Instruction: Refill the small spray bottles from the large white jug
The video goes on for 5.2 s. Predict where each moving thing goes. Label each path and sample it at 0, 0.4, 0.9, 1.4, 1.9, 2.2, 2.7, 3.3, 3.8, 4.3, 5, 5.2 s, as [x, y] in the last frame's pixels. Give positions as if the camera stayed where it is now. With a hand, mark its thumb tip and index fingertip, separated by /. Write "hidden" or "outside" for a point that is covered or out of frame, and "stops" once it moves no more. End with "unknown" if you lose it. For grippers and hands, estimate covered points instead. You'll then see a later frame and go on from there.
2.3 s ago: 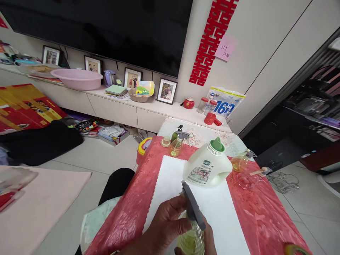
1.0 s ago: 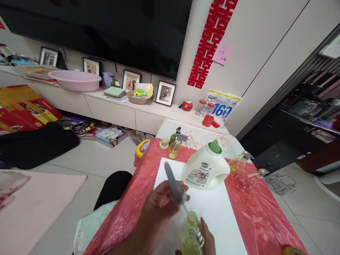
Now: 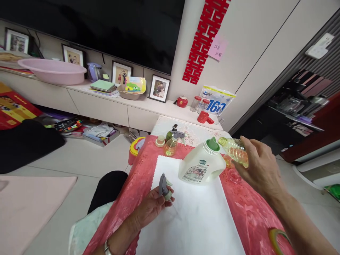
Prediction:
yellow ribbed spray bottle body: [235, 151] [232, 149] [230, 145] [229, 142] [232, 138] [234, 138] [219, 211] [199, 224] [192, 225] [190, 229] [188, 231] [187, 232]
grey spray head with pale yellow trigger: [165, 186] [165, 186] [165, 186] [165, 186] [165, 187] [165, 185] [159, 178] [161, 178] [170, 188] [173, 195] stops
left hand: [165, 197]/[169, 189] [166, 197]/[170, 189] [166, 197]/[170, 189] [166, 197]/[170, 190] [166, 197]/[170, 190] [166, 198]/[170, 189] [162, 182]/[162, 178] [166, 183]/[165, 178] [177, 199]/[175, 189] [179, 208]/[179, 195] [180, 211]/[180, 200] [180, 211]/[179, 199]
right hand: [237, 157]/[242, 138] [240, 152]/[235, 136] [242, 149]/[231, 134] [245, 144]/[228, 132] [244, 137]/[226, 131] [248, 141]/[232, 131] [218, 219]/[222, 194] [202, 234]/[204, 209] [190, 235]/[199, 207] [186, 240]/[197, 209] [184, 243]/[196, 213] [183, 246]/[195, 215]

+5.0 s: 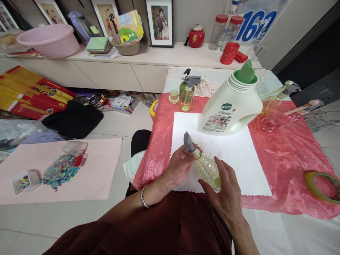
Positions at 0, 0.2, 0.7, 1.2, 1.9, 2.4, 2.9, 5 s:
yellow ribbed spray bottle body: [208, 170] [207, 171] [208, 174] [207, 176] [204, 179] [204, 177] [204, 177] [190, 166]
grey spray head with pale yellow trigger: [190, 144] [190, 143] [192, 142] [195, 141] [194, 141] [194, 140] [195, 141] [212, 166]
left hand: [197, 155]/[198, 147] [198, 155]/[197, 147] [199, 155]/[196, 146] [195, 150]/[198, 146] [196, 152]/[200, 146] [195, 152]/[199, 146] [196, 154]/[199, 146] [199, 176]/[206, 147]
right hand: [204, 177]/[216, 157] [203, 179]/[215, 158] [204, 180]/[214, 159] [204, 181]/[212, 160] [205, 183]/[207, 162] stops

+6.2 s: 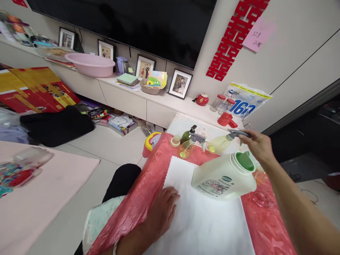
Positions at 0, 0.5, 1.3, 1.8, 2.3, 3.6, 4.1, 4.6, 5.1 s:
yellow ribbed spray bottle body: [219, 145] [209, 139] [207, 142] stops
grey spray head with pale yellow trigger: [238, 134] [217, 131] stops
pink spray bottle body: [260, 198] [260, 198] [260, 198] [265, 205] [270, 213] hidden hidden outside [295, 195]
grey spray head with pink trigger: [296, 197] [296, 197] [296, 197] [307, 205] [320, 214] [217, 254] [202, 239] [165, 171] [170, 191]
left hand: [171, 206]/[182, 198] [172, 205]/[181, 197] [173, 201]/[179, 199] [174, 201]/[179, 200] [174, 201]/[179, 200] outside outside/[203, 230] [170, 185]/[170, 172] [173, 205]/[174, 192]
right hand: [238, 134]/[239, 132] [218, 131]/[216, 129] [300, 219]/[310, 219] unknown

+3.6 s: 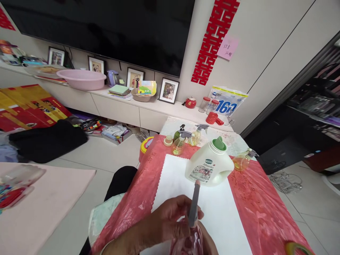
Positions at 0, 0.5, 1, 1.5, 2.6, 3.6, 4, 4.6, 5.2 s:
pink spray bottle body: hidden hidden [216, 225] [252, 162] [238, 145] [235, 140] [235, 140] [223, 207] [202, 222]
grey spray head with pink trigger: [194, 203] [184, 197] [156, 160] [164, 180] [165, 180] [165, 181] [165, 181] [161, 173] [164, 175]
left hand: [197, 236]/[198, 215] [196, 214]/[189, 198] [161, 168]/[161, 162] [167, 190]/[169, 182] [168, 190]/[170, 183] [168, 190]/[170, 183] [168, 190]/[170, 183] [164, 178]/[165, 174] [171, 182]/[170, 176]

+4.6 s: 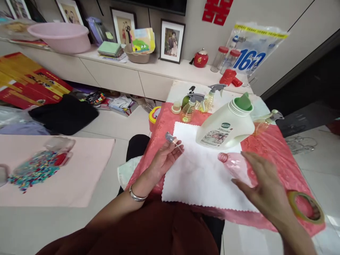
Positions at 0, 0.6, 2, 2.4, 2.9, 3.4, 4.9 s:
pink spray bottle body: [238, 167] [213, 177] [202, 182] [202, 184] [200, 184] [200, 190] [198, 193]
grey spray head with pink trigger: [172, 139] [176, 140] [188, 149] [189, 151] [189, 152] [194, 153] [196, 156]
left hand: [176, 143]/[176, 139] [183, 146]/[182, 141] [195, 162]/[196, 154] [196, 164]/[197, 157] [196, 163]/[197, 159] [196, 165]/[196, 161] [196, 161]/[198, 161]
right hand: [238, 175]/[243, 154] [211, 183]/[216, 164] [200, 187]/[209, 167] [200, 188]/[209, 168] [197, 188]/[207, 168] [203, 190]/[204, 171] [206, 189]/[198, 174]

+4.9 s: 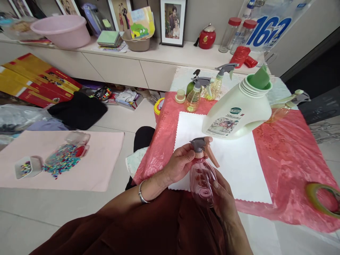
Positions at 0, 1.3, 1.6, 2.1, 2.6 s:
pink spray bottle body: [203, 183] [204, 186] [209, 188] [207, 189] [198, 159]
grey spray head with pink trigger: [200, 146] [201, 145] [202, 145] [202, 144] [188, 125]
left hand: [200, 151]/[203, 151] [204, 157]/[202, 154] [201, 155]/[203, 153] [201, 156]/[203, 153] [194, 138]/[192, 133]
right hand: [212, 179]/[203, 164] [216, 177]/[199, 169] [219, 173]/[193, 175] [219, 175]/[194, 173] [225, 175]/[210, 164]

